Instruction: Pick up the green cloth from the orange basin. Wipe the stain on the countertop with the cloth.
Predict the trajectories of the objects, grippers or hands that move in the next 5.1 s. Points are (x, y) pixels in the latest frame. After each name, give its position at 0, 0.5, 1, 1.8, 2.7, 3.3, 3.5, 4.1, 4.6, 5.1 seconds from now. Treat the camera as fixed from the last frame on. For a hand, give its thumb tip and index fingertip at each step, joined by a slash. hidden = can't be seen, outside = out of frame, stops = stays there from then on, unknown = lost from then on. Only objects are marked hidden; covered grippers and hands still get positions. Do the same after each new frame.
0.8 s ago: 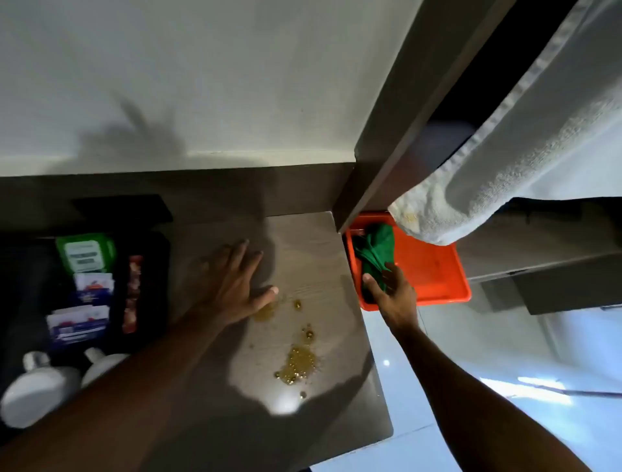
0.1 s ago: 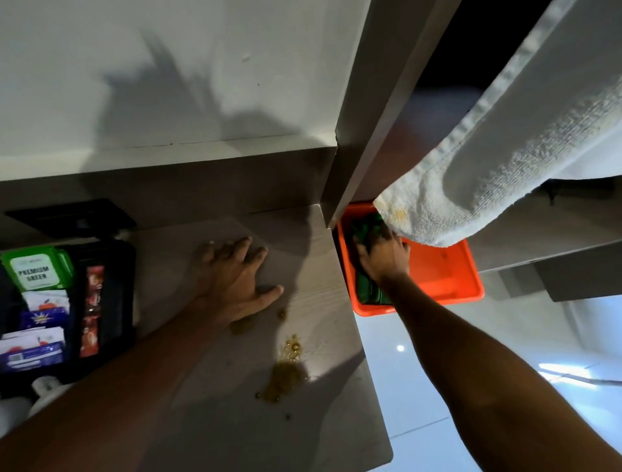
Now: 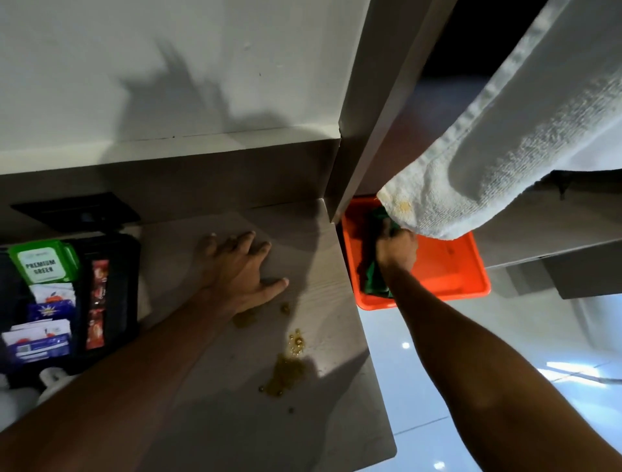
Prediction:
green cloth: (376, 251) (374, 256) (288, 238) (244, 296) (266, 264) (247, 337) (310, 310) (294, 307) (307, 317) (286, 404)
left hand: (288, 278)/(268, 240) (271, 285)/(246, 255) (228, 357)/(204, 315) (226, 397)/(202, 348) (229, 401)/(201, 349) (227, 434)/(198, 377) (226, 439)/(198, 379) (228, 443)/(198, 381) (228, 442)/(198, 380) (214, 435)/(196, 382)
right hand: (385, 228)/(392, 237) (373, 252)/(375, 245) (297, 250)/(301, 240) (200, 332)/(202, 294) (227, 288)/(229, 258) (221, 389)/(214, 348) (276, 335)/(277, 301) (256, 330)/(257, 299) (280, 325)/(289, 299) (260, 415)/(267, 379)

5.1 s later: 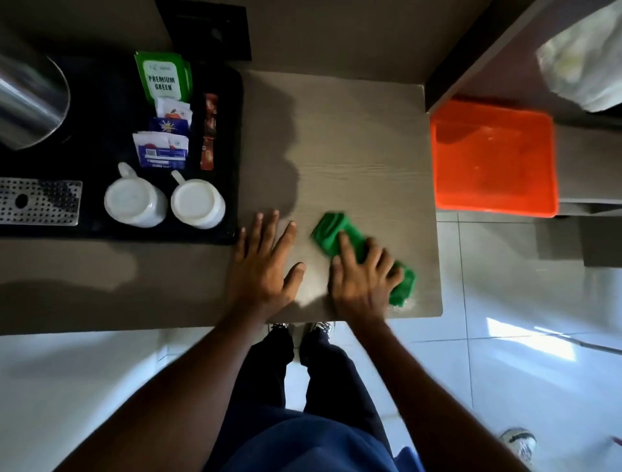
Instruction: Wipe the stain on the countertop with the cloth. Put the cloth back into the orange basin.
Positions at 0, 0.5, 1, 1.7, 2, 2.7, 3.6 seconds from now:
green cloth: (362, 256) (384, 204) (373, 170) (395, 143) (372, 278) (422, 245) (461, 160)
left hand: (299, 266)/(289, 221) (288, 262)/(288, 225) (292, 261)/(290, 225) (293, 260)/(291, 227) (294, 260)/(291, 228) (378, 195)/(347, 166) (422, 185)/(380, 156)
right hand: (336, 261)/(345, 236) (368, 209)/(374, 189) (347, 189)/(352, 162) (367, 164)/(368, 141) (350, 334)/(347, 283) (437, 237)/(425, 221) (488, 163)/(475, 151)

